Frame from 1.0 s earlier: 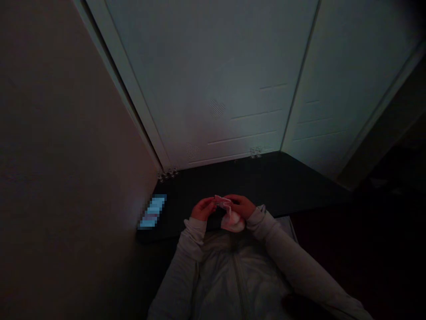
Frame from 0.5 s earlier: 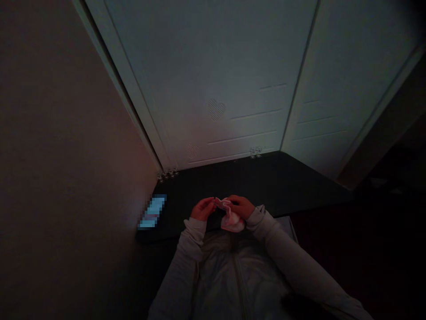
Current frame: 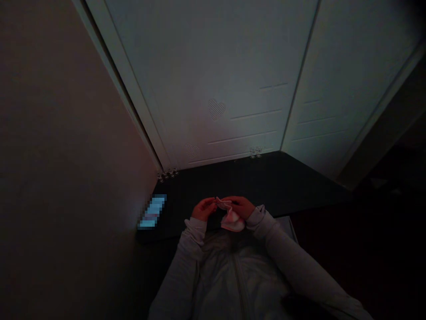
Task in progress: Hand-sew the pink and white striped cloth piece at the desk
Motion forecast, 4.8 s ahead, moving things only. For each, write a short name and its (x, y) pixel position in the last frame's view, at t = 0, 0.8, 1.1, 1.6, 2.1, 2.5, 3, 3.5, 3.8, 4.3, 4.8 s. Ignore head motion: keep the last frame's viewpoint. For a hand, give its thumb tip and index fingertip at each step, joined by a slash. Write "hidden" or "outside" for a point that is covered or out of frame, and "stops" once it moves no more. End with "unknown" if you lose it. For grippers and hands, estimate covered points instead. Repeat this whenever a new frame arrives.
right hand: (226, 205)/(221, 202) (227, 203)/(225, 205) (228, 204)/(226, 202) (227, 205)/(227, 203) (226, 205)/(222, 204) (228, 204)/(225, 204) (229, 206)/(221, 203) (227, 207)/(222, 203) (229, 209)/(222, 203) (232, 213)/(220, 206) (231, 212)/(221, 206)

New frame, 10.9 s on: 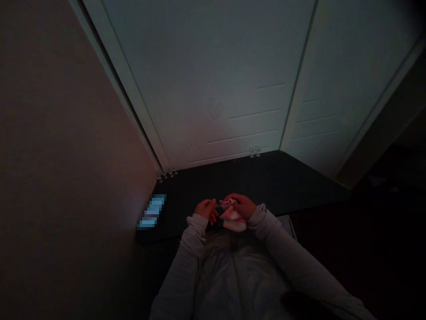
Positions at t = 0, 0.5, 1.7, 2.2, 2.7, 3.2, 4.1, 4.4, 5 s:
left hand: (217, 198)/(216, 205) (217, 200)/(215, 203) (218, 204)/(214, 201) (217, 208)/(214, 202) (217, 210)/(214, 203) (216, 201)/(214, 202) (216, 206)/(213, 202) (216, 208)/(213, 202) (216, 200)/(215, 202)

